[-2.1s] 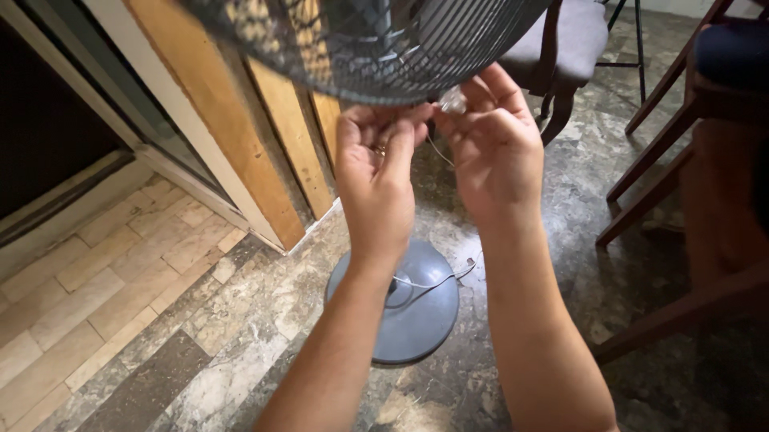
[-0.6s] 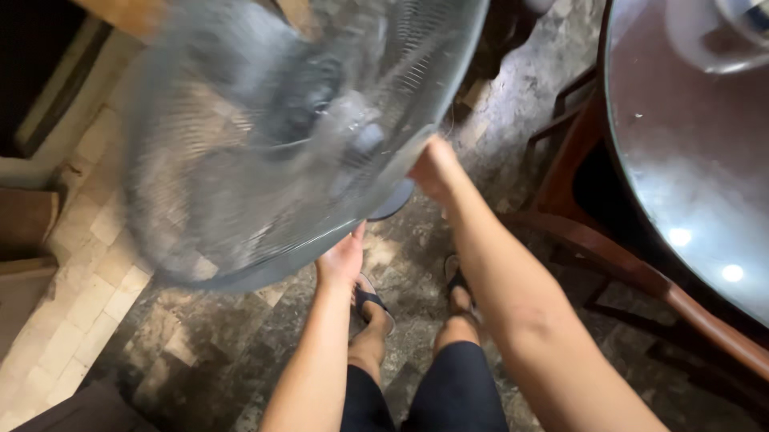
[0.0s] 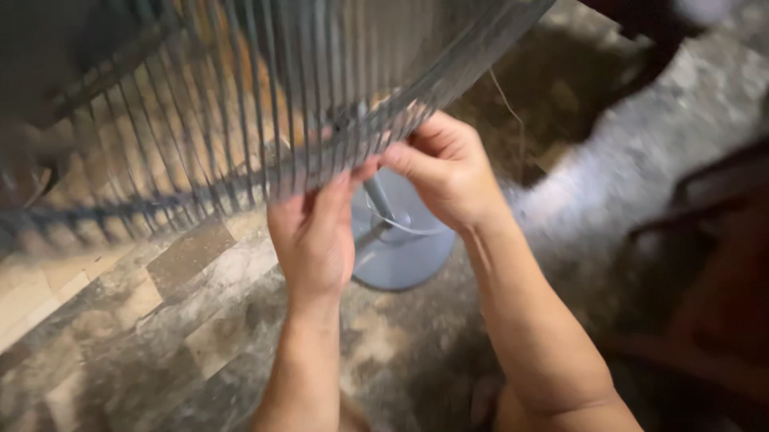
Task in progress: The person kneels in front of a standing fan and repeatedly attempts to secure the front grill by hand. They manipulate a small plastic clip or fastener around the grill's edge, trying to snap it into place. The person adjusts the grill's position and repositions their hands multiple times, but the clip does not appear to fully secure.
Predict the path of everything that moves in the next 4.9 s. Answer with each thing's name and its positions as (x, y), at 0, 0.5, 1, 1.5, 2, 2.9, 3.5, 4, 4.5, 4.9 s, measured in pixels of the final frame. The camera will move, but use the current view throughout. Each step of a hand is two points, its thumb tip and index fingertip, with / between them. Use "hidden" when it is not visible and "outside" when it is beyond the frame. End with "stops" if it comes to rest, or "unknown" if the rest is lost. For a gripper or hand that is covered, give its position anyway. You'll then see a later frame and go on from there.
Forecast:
gray standing fan with wire grill: (264, 90) (259, 123) (264, 126) (255, 110) (225, 73) (214, 63) outside hidden hidden hidden
small clear plastic clip: hidden (359, 173) (337, 188) (349, 190) (362, 193) stops
left hand: (345, 175)/(337, 147) (309, 179)/(317, 160) (302, 187)/(288, 157) (278, 184)/(260, 153) (153, 250)/(136, 203) outside outside unknown
right hand: (392, 153)/(385, 133) (382, 160)/(363, 131) (357, 159)/(354, 129) (352, 156)/(348, 122) (436, 108)/(403, 105) (536, 32)/(501, 7) outside unknown

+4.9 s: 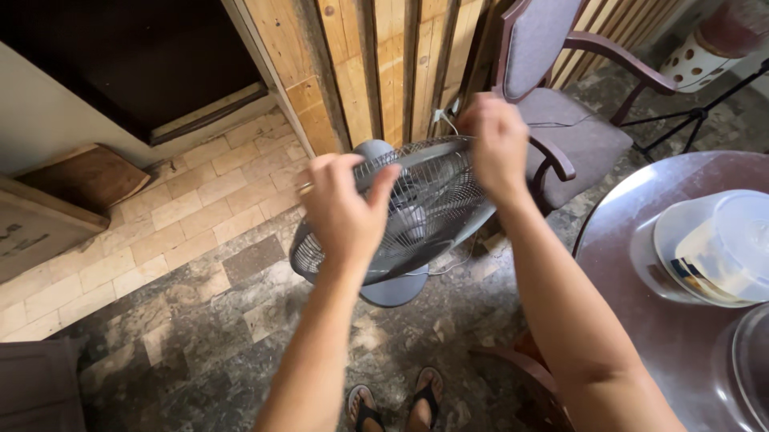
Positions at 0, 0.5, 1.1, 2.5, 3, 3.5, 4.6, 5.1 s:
gray standing fan with wire grill: (406, 214) (422, 217) (399, 220) (363, 224) (370, 237) (369, 247) (365, 232) (369, 241)
small clear plastic clip: (394, 265) (394, 265) (394, 265) (394, 265) (394, 265) (394, 265) (413, 257) hidden
left hand: (393, 171)/(356, 162) (431, 150)/(389, 158) (259, 219)/(281, 239) (313, 276)/(322, 263) (301, 258)/(299, 237) (346, 256)/(347, 247) (394, 258)/(394, 250) (390, 261)/(379, 251)
right hand: (485, 102)/(475, 128) (445, 94)/(449, 125) (516, 122)/(497, 156) (481, 187)/(474, 182) unknown

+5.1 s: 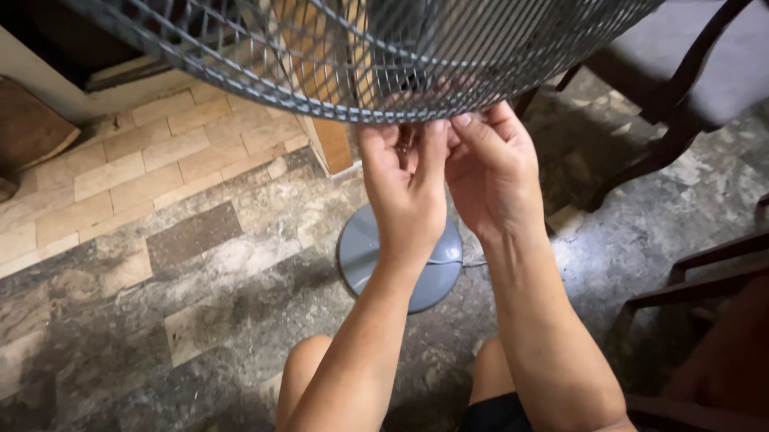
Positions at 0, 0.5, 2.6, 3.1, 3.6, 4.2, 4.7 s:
gray standing fan with wire grill: (379, 54) (395, 83) (406, 95) (387, 11) (378, 17) (379, 74) (388, 103)
left hand: (438, 126)/(406, 97) (439, 119)/(412, 98) (384, 100)/(344, 87) (374, 92)/(326, 36) (384, 106)/(338, 58) (441, 110)/(432, 91) (465, 122)/(466, 119)

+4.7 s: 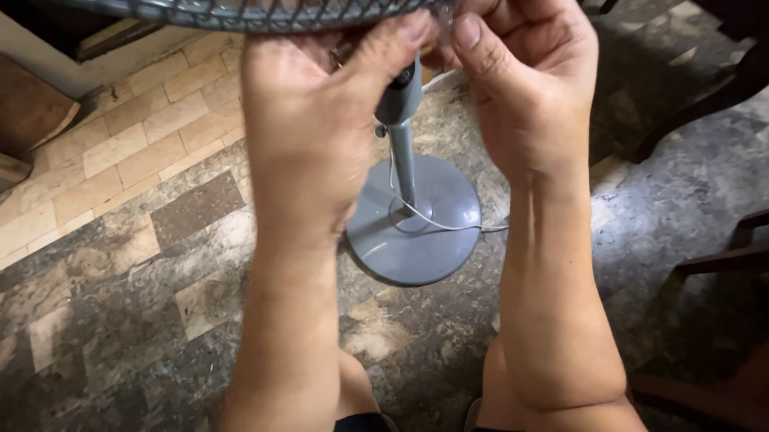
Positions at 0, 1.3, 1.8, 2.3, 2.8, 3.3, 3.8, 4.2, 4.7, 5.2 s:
gray standing fan with wire grill: (288, 12) (432, 68) outside outside outside outside outside outside outside outside
small clear plastic clip: (443, 17) (520, 5) (525, 3) (525, 21) (483, 15) (487, 19) (463, 22) (436, 46) (428, 53) (434, 49)
left hand: (410, 34)/(411, 28) outside/(435, 19) outside/(442, 11) outside/(433, 7) outside/(417, 21) outside/(413, 34) (363, 7)/(378, 39) (401, 15)/outside (401, 18)/outside (409, 14)/outside
right hand: (473, 25)/(478, 8) outside outside outside (527, 17)/(533, 7) outside outside outside outside outside

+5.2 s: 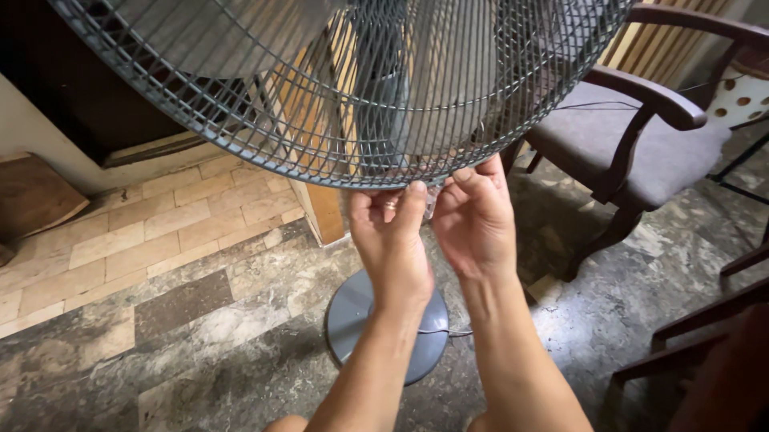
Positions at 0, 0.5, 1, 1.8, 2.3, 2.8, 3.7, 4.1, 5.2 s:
gray standing fan with wire grill: (354, 82) (341, 76) (344, 66) (360, 43) (388, 65) (383, 70) (370, 95) (367, 99) (361, 135)
left hand: (420, 184)/(396, 174) (439, 188)/(405, 163) (442, 175)/(412, 141) (340, 169)/(315, 160) (362, 175)/(312, 138) (347, 181)/(285, 130) (429, 189)/(420, 169) (425, 196)/(415, 163) (509, 288)/(481, 225)
right hand: (461, 171)/(466, 137) (462, 172)/(462, 147) (480, 161)/(483, 152) (468, 159)/(480, 158) (430, 178)/(431, 153) (413, 189)/(423, 152) (446, 190)/(452, 145) (446, 190)/(455, 153) (575, 184)/(572, 178)

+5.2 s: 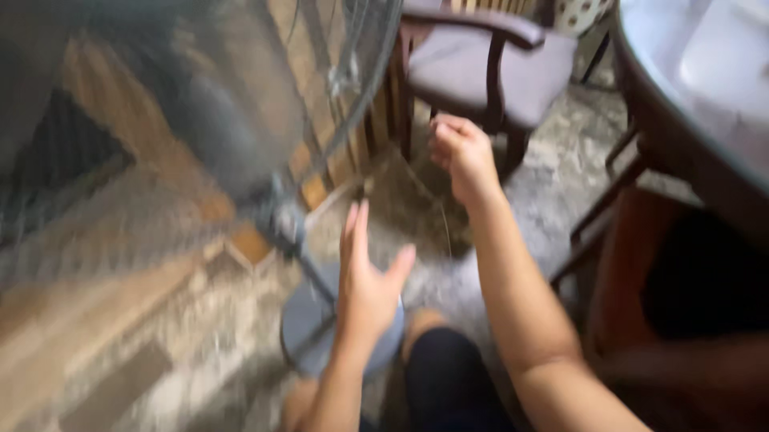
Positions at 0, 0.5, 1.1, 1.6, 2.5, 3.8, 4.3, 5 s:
gray standing fan with wire grill: (192, 114) (192, 114) (192, 114) (192, 114) (192, 114) (177, 48) outside (203, 111)
white power cord with plug: (442, 222) (349, 95) (379, 117) (414, 186) (313, 409) stops
left hand: (407, 255)/(362, 208) (375, 156)/(339, 128) (364, 159)/(330, 136) (404, 231)/(376, 200) (271, 273)/(234, 246) (151, 261)/(135, 256) (152, 249)/(115, 253) (192, 271)/(136, 258)
right hand: (441, 130)/(438, 125) (354, 112)/(355, 108) (380, 135)/(379, 134) (411, 209)/(414, 211) (341, 240)/(328, 200) (273, 231)/(253, 191) (273, 222)/(267, 168) (281, 228)/(283, 201)

